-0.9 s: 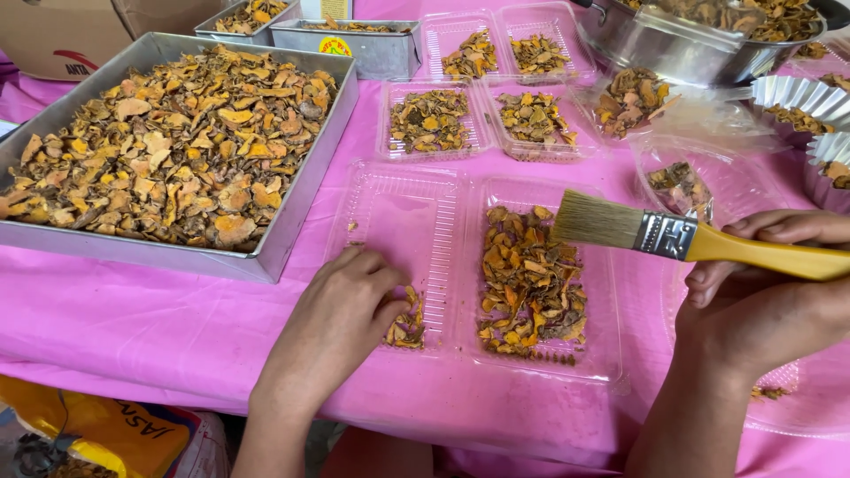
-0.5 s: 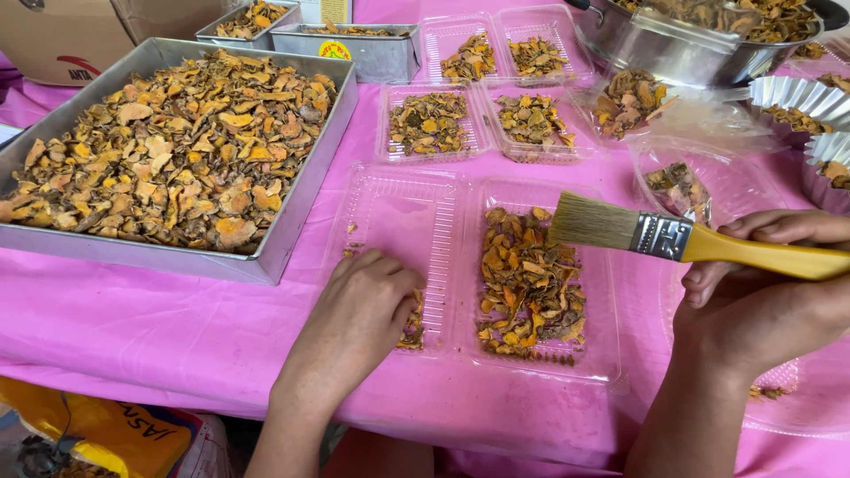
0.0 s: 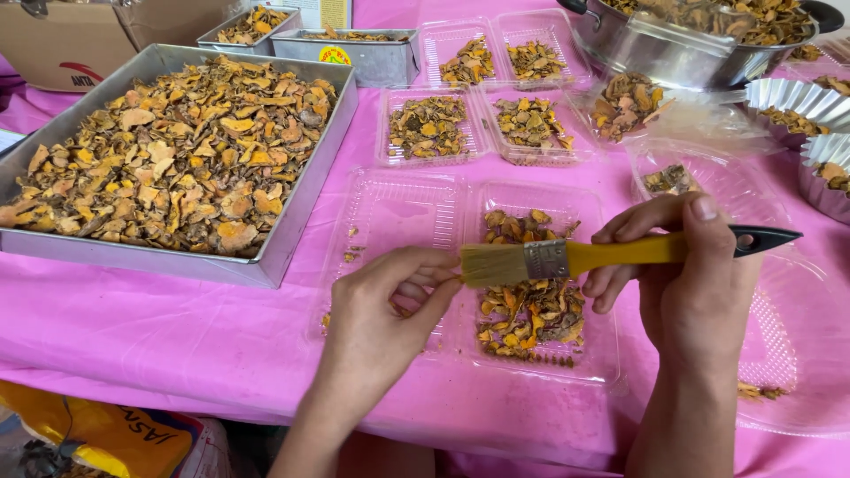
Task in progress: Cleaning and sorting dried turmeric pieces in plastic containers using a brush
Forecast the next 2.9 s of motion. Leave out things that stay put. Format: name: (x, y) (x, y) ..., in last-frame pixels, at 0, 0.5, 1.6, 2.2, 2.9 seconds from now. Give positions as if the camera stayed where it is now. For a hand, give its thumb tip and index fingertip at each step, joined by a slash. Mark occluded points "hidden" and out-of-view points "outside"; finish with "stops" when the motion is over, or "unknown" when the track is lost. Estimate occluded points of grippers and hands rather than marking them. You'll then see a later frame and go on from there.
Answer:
yellow-handled paintbrush: (627, 252) (640, 280) (719, 259) outside (640, 295)
small dried turmeric piece: (460, 278) (475, 273) (500, 235) hidden hidden
left hand: (457, 286)/(456, 263) (474, 281)/(464, 263) (491, 252)/(507, 244) (242, 349)/(243, 351) (290, 360)/(265, 315)
right hand: (691, 199)/(621, 240) (703, 212)/(643, 269) outside/(756, 254) outside (625, 320)/(621, 277)

